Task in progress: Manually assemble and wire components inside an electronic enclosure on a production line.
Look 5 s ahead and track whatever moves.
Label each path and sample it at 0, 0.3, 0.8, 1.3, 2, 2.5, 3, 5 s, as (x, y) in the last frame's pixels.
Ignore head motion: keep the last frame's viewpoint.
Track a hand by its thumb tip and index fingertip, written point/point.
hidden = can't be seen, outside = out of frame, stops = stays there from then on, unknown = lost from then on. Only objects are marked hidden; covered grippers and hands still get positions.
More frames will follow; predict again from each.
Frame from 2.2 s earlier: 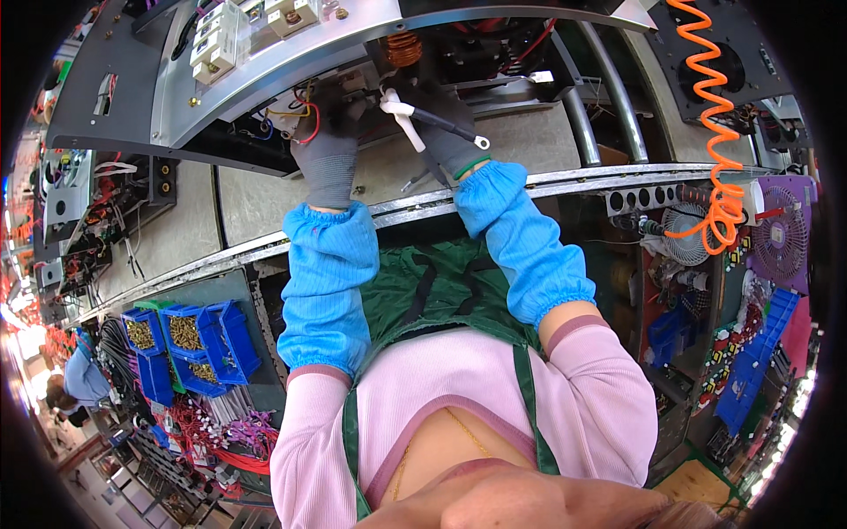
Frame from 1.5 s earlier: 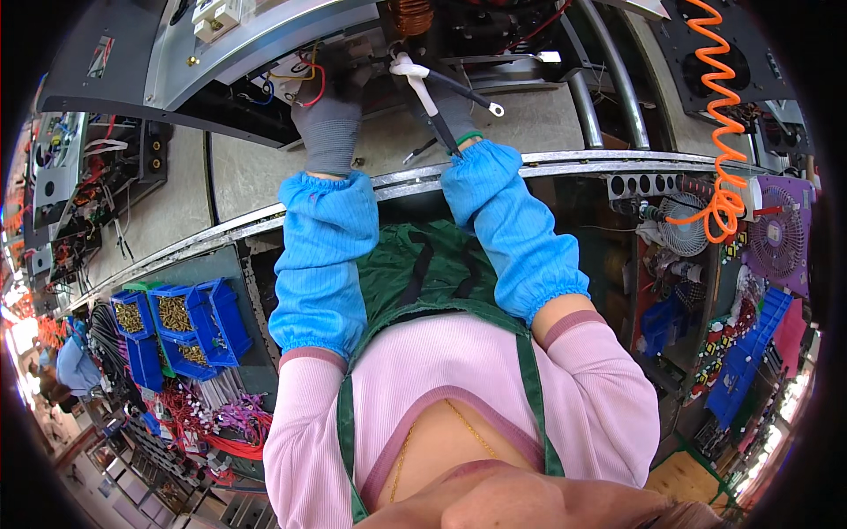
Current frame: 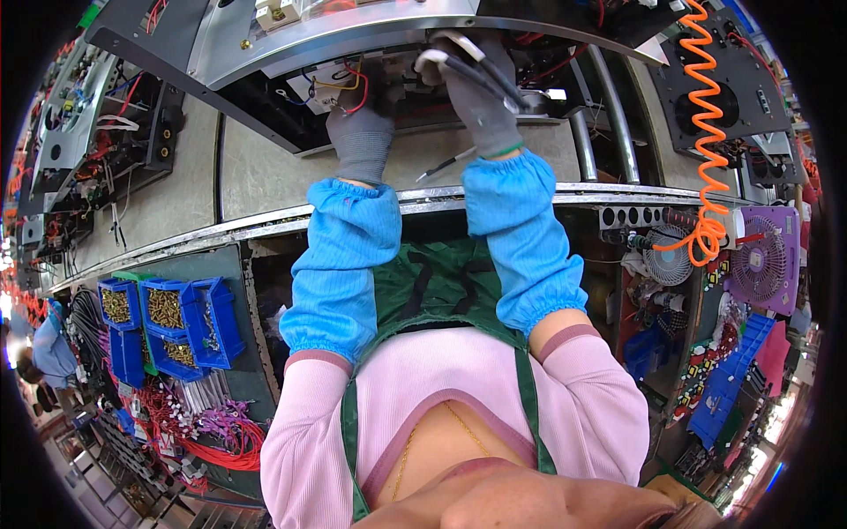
silver pneumatic screwdriver: (621, 238) (621, 238) (621, 238) (621, 238) (610, 257) (519, 218) (509, 252) (441, 226)
orange coiled air hose: (707, 132) (707, 132) (707, 132) (707, 132) (741, 132) (663, 139) (619, 133) (623, 140)
pair of black cables with white sleeves: (463, 60) (491, 48) hidden hidden hidden hidden hidden hidden
right hand: (432, 64)/(434, 58) (438, 52)/(446, 41) (443, 38)/(450, 26) (493, 70)/(479, 53) (645, 282)/(643, 263) (520, 247)/(520, 224) (511, 281)/(516, 216) (453, 222)/(451, 167)

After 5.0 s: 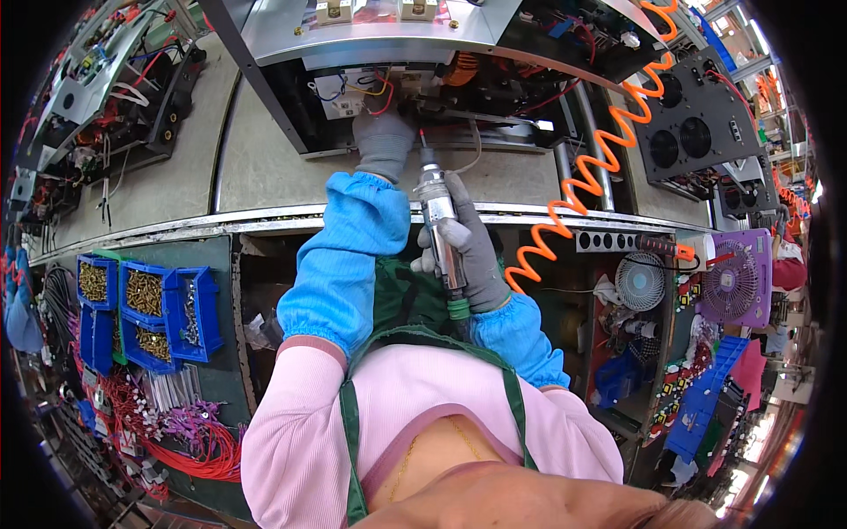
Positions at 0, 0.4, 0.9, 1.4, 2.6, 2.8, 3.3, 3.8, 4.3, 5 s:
silver pneumatic screwdriver: (442, 227) (438, 230) (469, 268) (465, 274) (435, 176) (423, 157) (425, 159) (423, 159) (424, 157) (464, 180)
orange coiled air hose: (606, 152) (606, 153) (619, 174) (614, 165) (554, 141) (552, 130) (552, 132) (550, 133) (551, 132) (572, 140)
left hand: (409, 104)/(394, 79) (407, 110)/(387, 93) (402, 121)/(388, 112) (391, 135)/(388, 130) (388, 125)/(384, 113) (387, 134)/(381, 134) (384, 136)/(380, 123) (391, 140)/(388, 124) (390, 113)/(380, 103) (421, 126)/(410, 118)
right hand: (452, 226)/(449, 181) (444, 232)/(444, 182) (476, 279)/(472, 226) (468, 286)/(463, 233) (448, 151)/(437, 151) (453, 123)/(435, 124) (460, 120)/(431, 110) (449, 124)/(428, 117) (453, 124)/(427, 114) (470, 151)/(456, 155)

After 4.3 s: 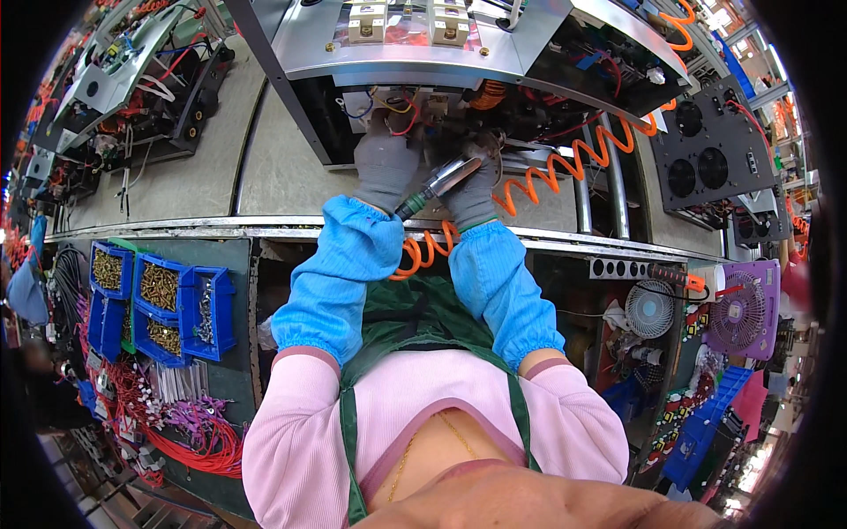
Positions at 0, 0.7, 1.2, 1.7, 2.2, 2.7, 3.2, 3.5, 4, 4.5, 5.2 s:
silver pneumatic screwdriver: (447, 177) (485, 202) (501, 268) (498, 274) (464, 290) (473, 296) (477, 287) (480, 294) (494, 285) (496, 271) (482, 252)
orange coiled air hose: (572, 159) (591, 167) (611, 181) (606, 193) (604, 211) (607, 220) (601, 228) (596, 226) (610, 225) (596, 229) (573, 238)
small silver screw: hidden hidden hidden hidden (415, 180) (416, 183) (422, 178) (426, 181) (454, 167) hidden hidden
left hand: (416, 131)/(406, 120) (445, 145)/(434, 135) (447, 126)/(428, 119) (351, 175)/(352, 171) (401, 171)/(414, 184) (418, 161)/(427, 182) (419, 160)/(432, 175) (421, 164)/(433, 179) (432, 148)/(435, 149) (439, 121)/(414, 105) (441, 116)/(416, 101)
right hand: (476, 144)/(451, 132) (492, 173)/(478, 175) (502, 262)/(483, 258) (521, 271)/(485, 256) (470, 321)/(468, 253) (477, 329)/(473, 257) (482, 319)/(478, 250) (489, 324)/(477, 257) (513, 311)/(495, 249) (520, 290)/(502, 233) (510, 252)/(467, 232)

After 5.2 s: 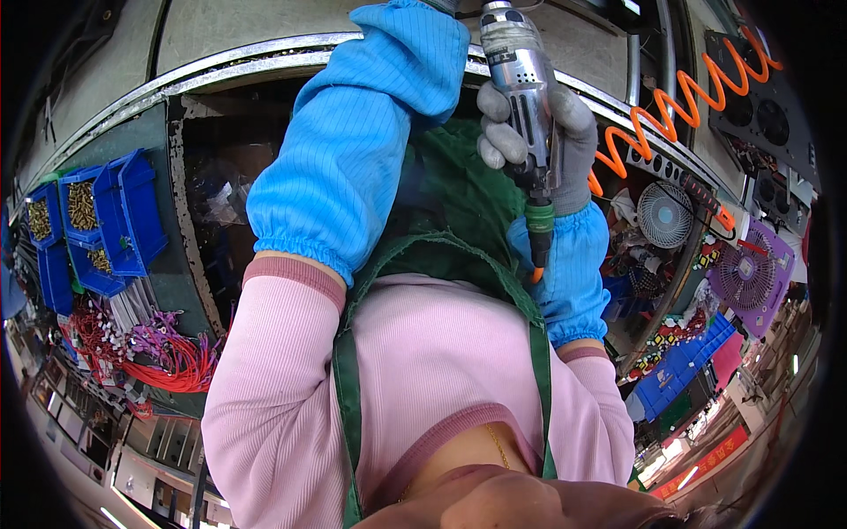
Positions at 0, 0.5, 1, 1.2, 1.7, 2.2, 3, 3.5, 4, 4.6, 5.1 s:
silver pneumatic screwdriver: (523, 90) (513, 86) (484, 86) (461, 80) (464, 81) (459, 70) (454, 79) (465, 77) stops
orange coiled air hose: (668, 116) (679, 110) (670, 115) (676, 123) (663, 89) (679, 93) (688, 82) (698, 70) (697, 63) (705, 75) (706, 76)
left hand: outside outside outside outside outside outside outside outside/(484, 20) outside/(498, 6) outside/(494, 3) outside
right hand: (573, 100)/(499, 58) (526, 84)/(520, 25) (472, 82)/(504, 27) (429, 91)/(496, 20) (459, 78)/(486, 24) (451, 67)/(487, 15) (457, 84)/(433, 87) (467, 83)/(493, 19) (470, 69)/(492, 14) (473, 63)/(493, 11) (468, 59)/(492, 12)

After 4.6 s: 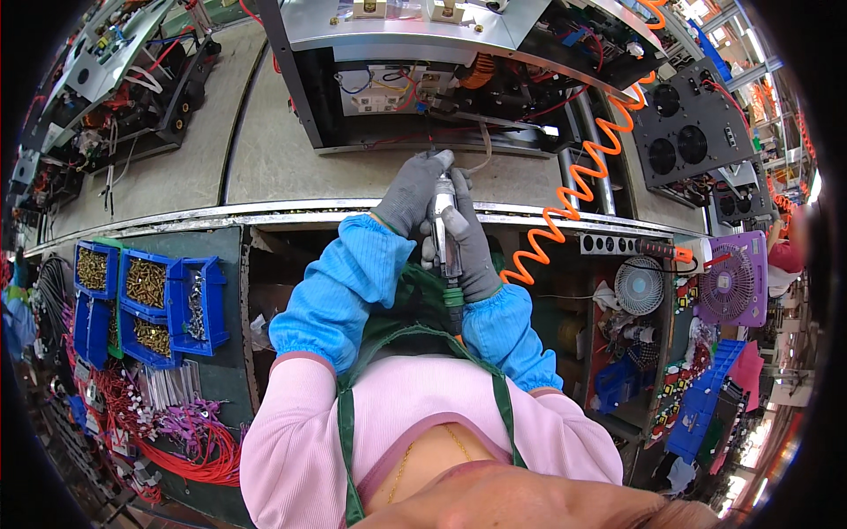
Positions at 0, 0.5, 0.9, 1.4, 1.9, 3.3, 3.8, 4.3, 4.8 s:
silver pneumatic screwdriver: (446, 222) (448, 222) (440, 169) (448, 207) (448, 210) (457, 215) stops
orange coiled air hose: (593, 159) (595, 159) (594, 166) (586, 172) (581, 189) (598, 164) (590, 155) stops
left hand: (448, 153)/(456, 166) (449, 152)/(454, 163) (427, 198)/(407, 196) (386, 313)/(391, 296) (438, 311)/(443, 290) (440, 168)/(451, 169) (435, 161)/(454, 172) (432, 159)/(454, 172) unknown
right hand: (448, 215)/(456, 174) (445, 212)/(455, 174) (448, 213)/(456, 178) (456, 207)/(465, 170) (443, 218)/(455, 174) (453, 223)/(464, 173) (468, 206)/(466, 168) stops

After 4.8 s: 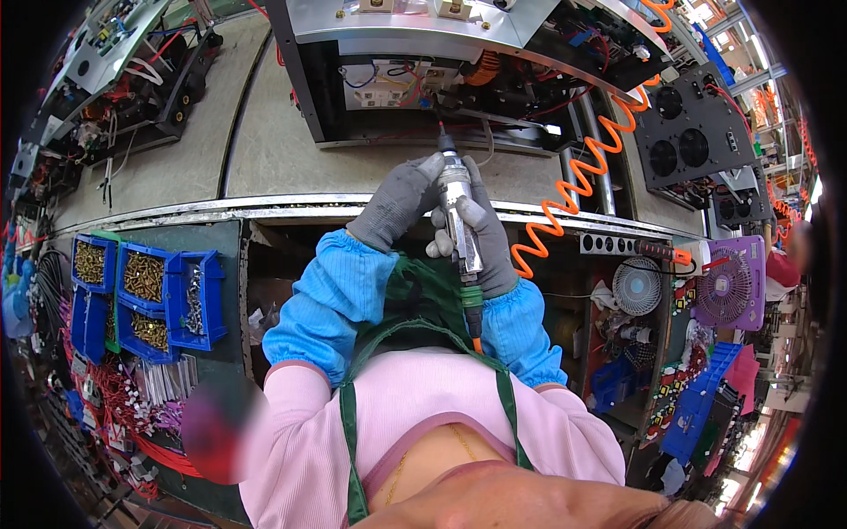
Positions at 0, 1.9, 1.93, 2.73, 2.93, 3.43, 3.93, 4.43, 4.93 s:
silver pneumatic screwdriver: (458, 206) (511, 160) (511, 160) (511, 160) (511, 160) (511, 160) (511, 160) hidden hidden
orange coiled air hose: (596, 156) (620, 138) stops
black cable with metal terminal: (471, 114) (468, 115) (465, 115) (453, 114) (461, 116) (452, 117) (451, 116) hidden hidden
right hand: (468, 201)/(467, 163) (498, 158)/(492, 123) (494, 155)/(483, 122) (463, 144)/(452, 130) (459, 149)/(449, 134) (462, 137)/(464, 108) (448, 134)/(458, 114) (464, 134)/(466, 114) (470, 133)/(476, 112)

